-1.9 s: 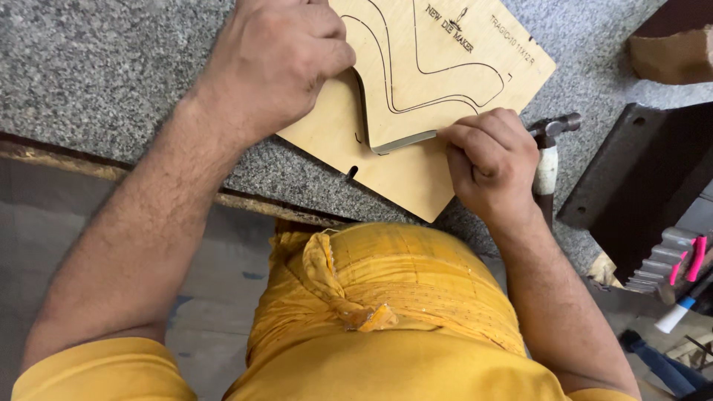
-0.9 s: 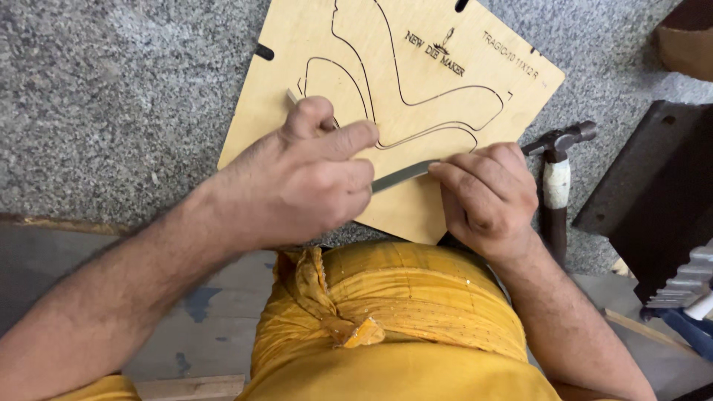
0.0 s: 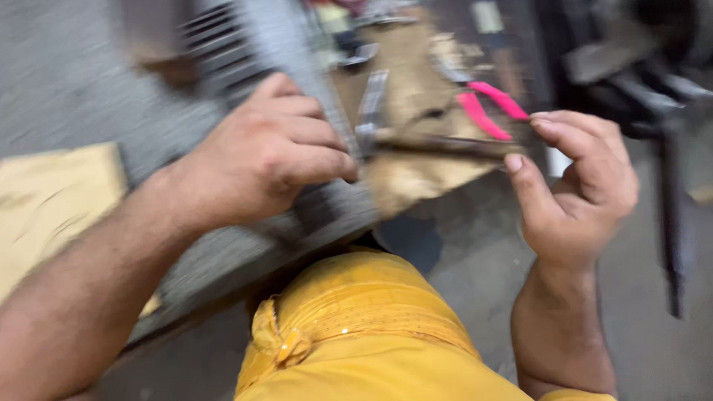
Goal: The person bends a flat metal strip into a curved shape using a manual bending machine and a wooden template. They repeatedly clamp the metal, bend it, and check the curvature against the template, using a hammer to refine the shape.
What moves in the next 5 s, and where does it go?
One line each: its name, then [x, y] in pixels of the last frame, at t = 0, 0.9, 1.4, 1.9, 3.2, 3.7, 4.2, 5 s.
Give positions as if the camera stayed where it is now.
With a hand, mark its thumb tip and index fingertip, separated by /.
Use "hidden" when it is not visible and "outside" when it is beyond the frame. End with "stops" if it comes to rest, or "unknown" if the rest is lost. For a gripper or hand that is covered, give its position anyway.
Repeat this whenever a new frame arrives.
bent steel strip: hidden hidden hidden hidden [144, 282] [116, 251] [114, 255] [112, 255]
bending machine's steel lever: [671, 217] [592, 286] [586, 272] [583, 267] hidden hidden [295, 294] [295, 294]
left hand: [323, 173]/[346, 178] [483, 27]/[495, 31] [482, 30]/[489, 33] [482, 28]/[495, 30] [132, 286]/[141, 289] [122, 262]/[119, 253] [103, 274]/[103, 263] [103, 274]/[111, 263]
right hand: [509, 151]/[536, 129] [561, 269]/[575, 279] [556, 259]/[565, 265] [559, 260]/[564, 264] [208, 236]/[196, 228] [162, 216]/[143, 211] [159, 213]/[145, 211] [155, 224]/[121, 217]

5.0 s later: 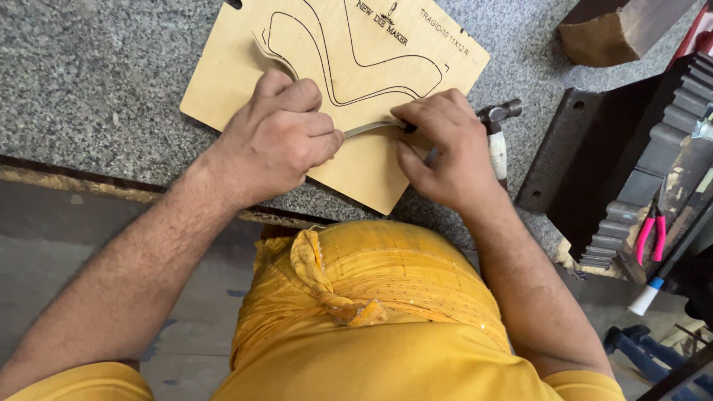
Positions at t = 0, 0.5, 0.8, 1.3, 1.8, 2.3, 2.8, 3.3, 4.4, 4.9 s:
bent steel strip: [345, 135] [320, 141] [321, 138] [323, 136] [326, 136] [324, 140] [330, 134] [329, 133] [626, 325] [602, 299]
small hammer with white-taped handle: [497, 156] [497, 156] [497, 156] [497, 156] [497, 156] [497, 156] [497, 156] [497, 156] [548, 349] [611, 379]
left hand: [325, 147]/[336, 141] [309, 149]/[297, 83] [312, 148]/[292, 112] [319, 150]/[306, 117] [318, 118]/[296, 83] [318, 116]/[297, 87] [324, 118]/[302, 78] [315, 116]/[302, 83] [650, 319]/[661, 302] [620, 306]/[617, 301]
right hand: [406, 142]/[400, 114] [398, 128]/[394, 121] [397, 122]/[394, 118] [394, 119]/[395, 114] [395, 126]/[394, 118] [394, 124]/[393, 119] [397, 126]/[396, 112] [399, 148]/[395, 125] [536, 369]/[525, 355] [573, 388]/[604, 389]

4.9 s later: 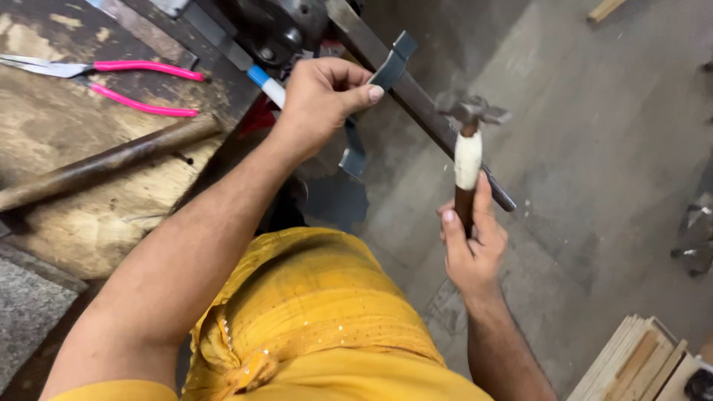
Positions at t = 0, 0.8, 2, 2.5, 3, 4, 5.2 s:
bent steel strip: [356, 117] [342, 125] [321, 146] [63, 379] outside outside outside
small hammer with white-taped handle: [468, 162] [446, 136] [437, 126] [256, 211] [149, 253] [86, 307] [86, 307]
left hand: [380, 94]/[376, 89] [368, 103]/[368, 90] [357, 106]/[354, 88] [23, 348]/outside outside outside outside
right hand: [449, 215]/[480, 174] [436, 178]/[459, 138] [429, 186]/[452, 143] [308, 221]/[269, 216] [211, 275]/[159, 274] [13, 372]/outside [4, 373]/outside

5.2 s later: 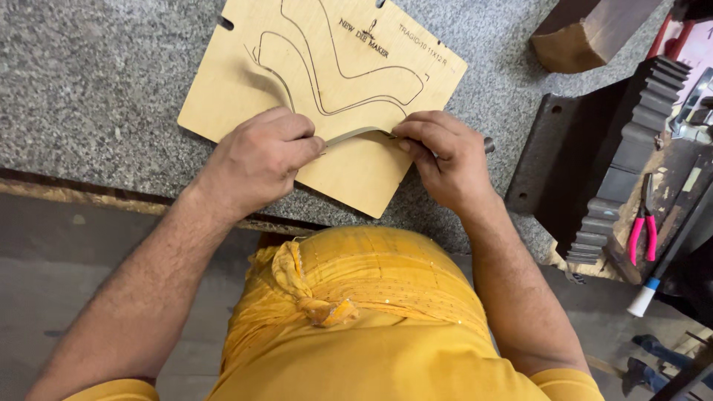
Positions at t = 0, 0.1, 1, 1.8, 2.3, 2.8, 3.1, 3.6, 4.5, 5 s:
bent steel strip: [328, 144] [328, 145] [327, 145] [316, 151] [318, 150] [315, 156] [317, 160] [319, 159] [322, 154] [324, 149]
left hand: [302, 152]/[319, 148] [302, 156]/[317, 151] [300, 154]/[312, 157] [307, 159]/[292, 118] [311, 135]/[297, 111] [299, 126]/[298, 111] [294, 126]/[293, 115] [308, 132]/[296, 115] [312, 138]/[299, 117] [314, 131]/[297, 106]
right hand: [402, 144]/[400, 131] [402, 140]/[398, 130] [395, 144]/[390, 134] [393, 144]/[396, 138] [392, 140]/[397, 142] [392, 143]/[399, 143] [392, 148]/[398, 148] [390, 146]/[395, 148] [390, 143]/[396, 143] [393, 138]/[397, 133]

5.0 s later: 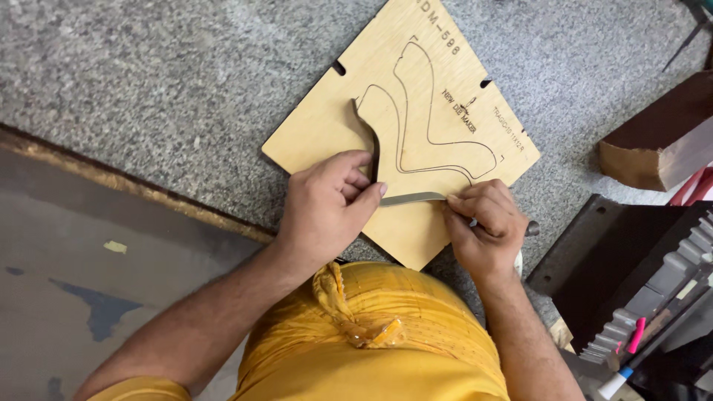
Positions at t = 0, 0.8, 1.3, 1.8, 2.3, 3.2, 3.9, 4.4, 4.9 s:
bent steel strip: [383, 202] [428, 235] [592, 285] [614, 277] [608, 272] [615, 272] [621, 272] [418, 246] [420, 225]
small hammer with white-taped handle: [520, 260] [521, 275] [513, 343] [588, 352] [620, 321] [598, 315] [559, 343] [542, 249] [536, 245]
left hand: [381, 185]/[370, 157] [442, 210]/[448, 186] [619, 290]/[611, 273] [628, 284]/[615, 268] [625, 282]/[611, 259] [629, 281]/[619, 260] [614, 291]/[623, 231] [428, 240]/[411, 204] [409, 236]/[405, 237]
right hand: [448, 204]/[456, 203] [518, 305]/[551, 290] [538, 389]/[538, 368] [582, 393]/[611, 377] [627, 377]/[675, 368] [611, 381]/[653, 369] outside [518, 320]/[552, 305] [477, 237]/[486, 226]

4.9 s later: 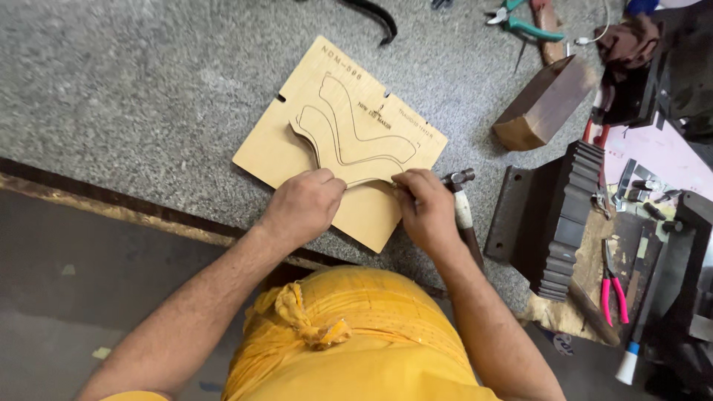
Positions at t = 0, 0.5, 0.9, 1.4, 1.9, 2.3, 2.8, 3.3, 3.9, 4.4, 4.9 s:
bent steel strip: [346, 185] [345, 178] [344, 179] [343, 181] [324, 184] [329, 186] [330, 181] [331, 173] [355, 177] [466, 225] [518, 244]
small hammer with white-taped handle: [462, 209] [462, 209] [462, 209] [462, 209] [462, 209] [462, 209] [462, 209] [462, 209] [462, 209] [479, 272] [596, 339]
left hand: [339, 192]/[336, 195] [336, 187]/[337, 186] [334, 184]/[335, 186] [333, 185]/[332, 189] [312, 178]/[302, 147] [324, 171]/[314, 148] [322, 168]/[311, 146] [325, 160]/[312, 134] [360, 145]/[354, 137] [500, 211]/[501, 201] [548, 245]/[549, 241]
right hand: [395, 188]/[396, 175] [394, 180]/[392, 172] [395, 183]/[392, 175] [383, 182]/[384, 173] [381, 179]/[385, 174] [381, 181]/[384, 175] [381, 176]/[384, 171] [382, 174]/[384, 167] [418, 247]/[433, 220] [489, 320]/[494, 299] [579, 379]/[597, 354]

